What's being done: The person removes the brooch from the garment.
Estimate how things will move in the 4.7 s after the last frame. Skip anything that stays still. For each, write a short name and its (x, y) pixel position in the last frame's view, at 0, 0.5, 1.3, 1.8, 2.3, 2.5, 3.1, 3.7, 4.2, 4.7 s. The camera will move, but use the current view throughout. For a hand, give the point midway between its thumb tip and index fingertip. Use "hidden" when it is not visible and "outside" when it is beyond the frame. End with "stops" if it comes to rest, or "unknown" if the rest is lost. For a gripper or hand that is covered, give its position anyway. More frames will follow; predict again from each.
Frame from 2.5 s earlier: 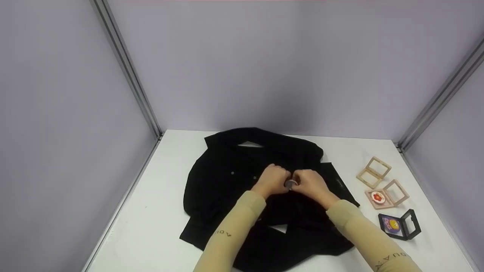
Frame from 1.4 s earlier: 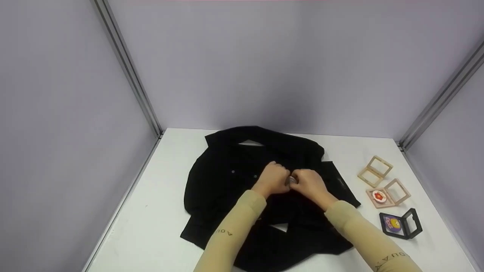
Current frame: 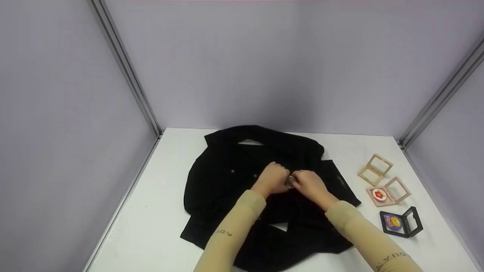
round orange brooch: (291, 180) (291, 179) (291, 182) (295, 182) (298, 181) (300, 180) (305, 177) (312, 170) (326, 167) (343, 166)
left hand: (285, 183) (284, 183) (280, 183) (275, 182) (265, 187) stops
right hand: (291, 181) (291, 181) (292, 183) (296, 182) (300, 182) (301, 180) (305, 176) (314, 170) (328, 167) (344, 167)

